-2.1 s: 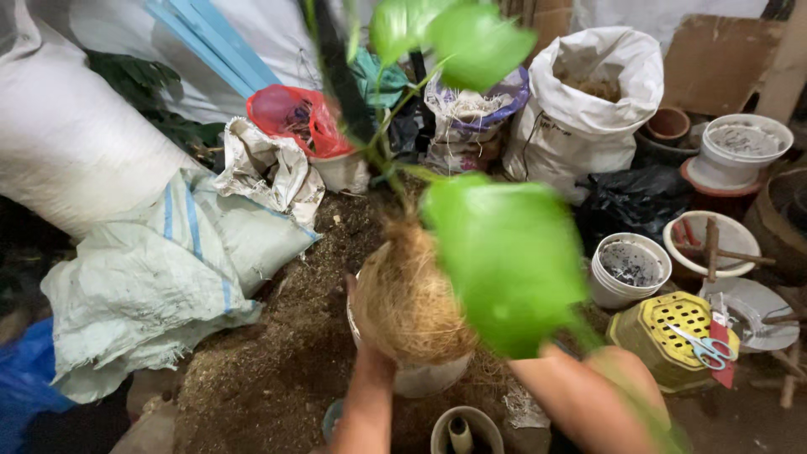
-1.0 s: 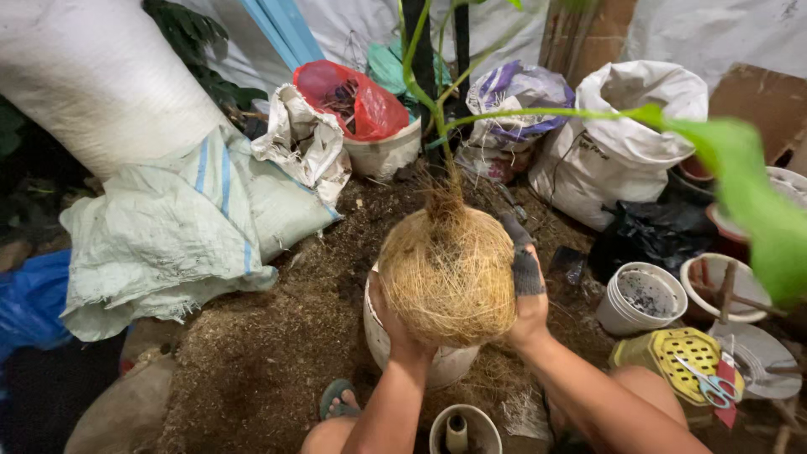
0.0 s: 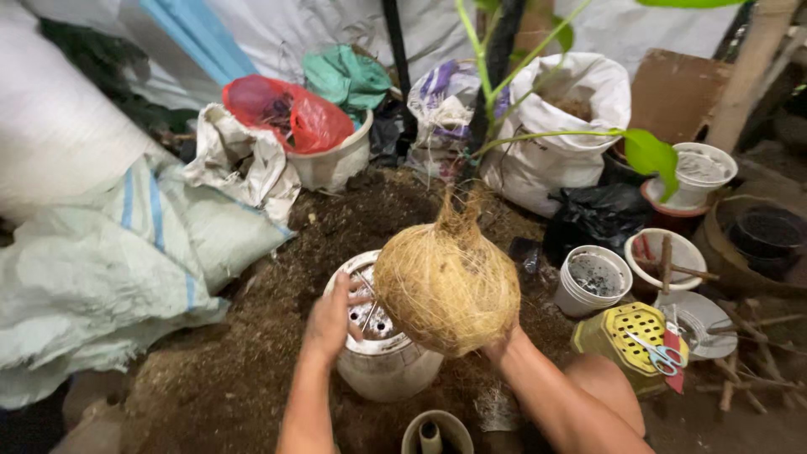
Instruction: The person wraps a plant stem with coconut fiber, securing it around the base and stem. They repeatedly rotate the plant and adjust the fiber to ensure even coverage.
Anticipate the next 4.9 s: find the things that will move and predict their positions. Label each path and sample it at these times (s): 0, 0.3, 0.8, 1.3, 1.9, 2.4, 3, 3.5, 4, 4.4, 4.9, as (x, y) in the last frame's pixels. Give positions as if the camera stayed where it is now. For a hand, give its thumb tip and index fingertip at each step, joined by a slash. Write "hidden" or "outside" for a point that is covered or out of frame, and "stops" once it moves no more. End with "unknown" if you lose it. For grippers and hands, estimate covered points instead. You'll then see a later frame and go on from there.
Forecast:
leafy plant with coconut fiber ball and black pole: (448, 285) (439, 307) (419, 310) (402, 301) (423, 290) (425, 309) (412, 301) (431, 303) (415, 298) (426, 286) (429, 301)
left hand: (338, 273)/(361, 277) (352, 286)/(372, 266) (334, 292)/(386, 270) (327, 301)/(364, 270) (320, 302)/(373, 277) (343, 290)/(385, 272) (334, 296)/(375, 271) (326, 293)/(377, 283) (323, 299)/(370, 271) (315, 299)/(370, 266) (346, 286)/(391, 262)
right hand: (489, 262)/(452, 262) (474, 271)/(434, 276) (486, 248)/(437, 259) (474, 265)/(447, 270) (500, 242)/(450, 252) (496, 248)/(452, 253) (485, 248)/(443, 260) (480, 240)/(438, 247) (502, 233)/(458, 243) (503, 230)/(436, 237) (499, 220)/(444, 235)

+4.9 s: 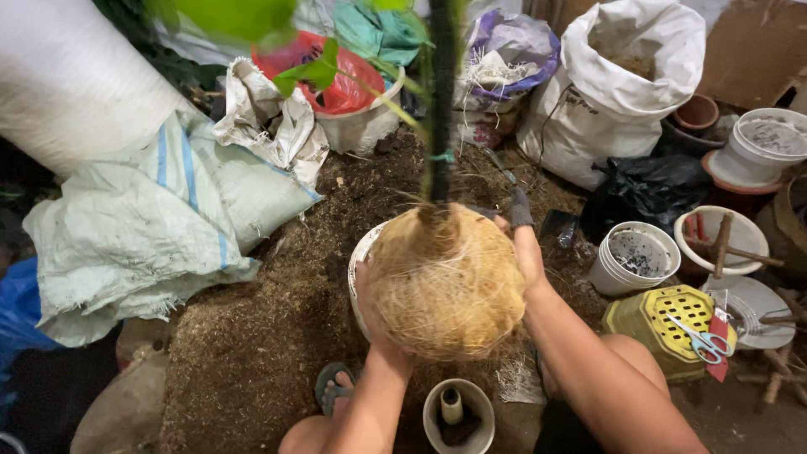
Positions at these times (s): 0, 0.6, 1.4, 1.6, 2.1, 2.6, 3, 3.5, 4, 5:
leafy plant with coconut fiber ball and black pole: (446, 280) (424, 275) (467, 248) (495, 246) (440, 280) (422, 291) (417, 283) (413, 278) (441, 252) (417, 291)
left hand: (361, 262)/(408, 238) (346, 279)/(382, 249) (390, 292)/(400, 263) (338, 284)/(375, 278) (337, 279)/(377, 255) (357, 267)/(413, 250) (359, 269)/(414, 252) (356, 268)/(410, 248) (332, 260)/(353, 238) (363, 276)/(365, 259)
right hand: (525, 196)/(464, 211) (526, 230)/(475, 217) (542, 225)/(475, 216) (555, 202)/(485, 198) (512, 228)/(452, 231) (512, 220)/(448, 232) (510, 245)/(443, 241) (511, 265)/(452, 251) (513, 229)/(465, 224) (493, 240)/(458, 245)

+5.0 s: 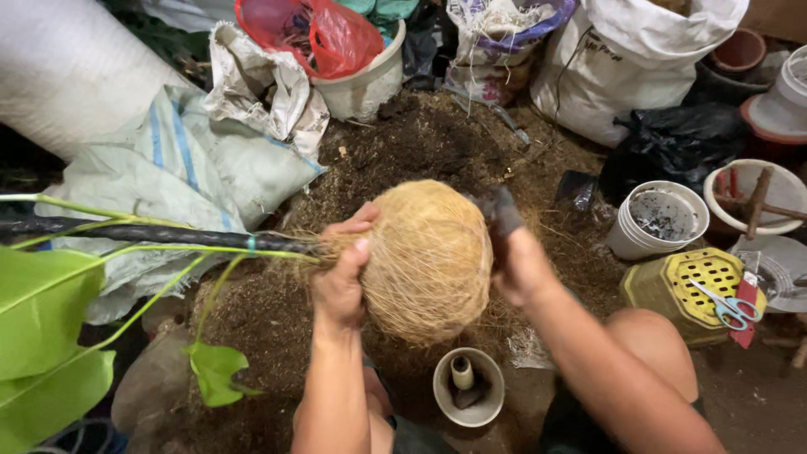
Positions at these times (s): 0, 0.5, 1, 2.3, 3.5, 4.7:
leafy plant with coconut fiber ball and black pole: (422, 260) (353, 257) (346, 262) (384, 283) (383, 314) (354, 278)
left hand: (366, 245)/(368, 227) (266, 255)/(274, 238) (258, 262)/(270, 240) (303, 260)/(309, 244) (302, 296)/(308, 279) (279, 276)/(282, 259)
right hand: (505, 205)/(468, 211) (472, 244)/(457, 234) (423, 335)/(413, 326) (384, 232)/(379, 225) (401, 275)/(399, 274) (464, 379)/(448, 358)

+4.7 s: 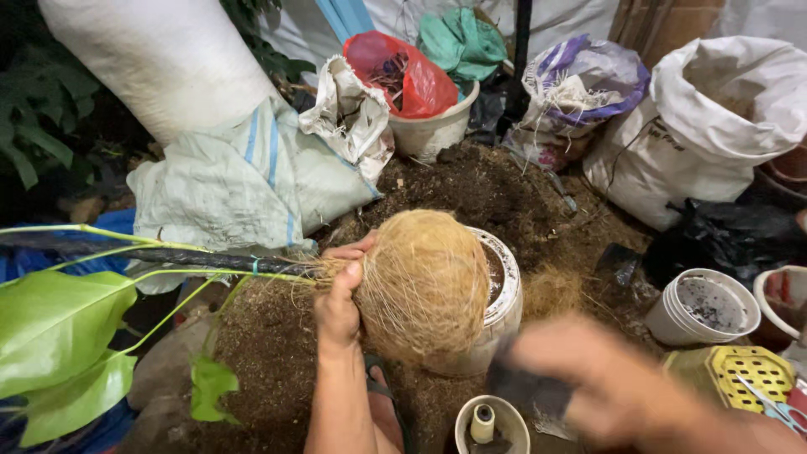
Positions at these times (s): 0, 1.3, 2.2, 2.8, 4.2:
leafy plant with coconut fiber ball and black pole: (422, 285) (418, 301) (432, 337) (411, 346) (409, 340)
left hand: (357, 269)/(360, 255) (333, 277)/(341, 261) (355, 290)/(371, 278) (388, 314)/(395, 299) (385, 315)/(388, 302)
right hand: (530, 392)/(512, 372) (428, 247)/(426, 248) (419, 242)/(414, 245) (546, 356)/(510, 331) (481, 389)/(470, 372)

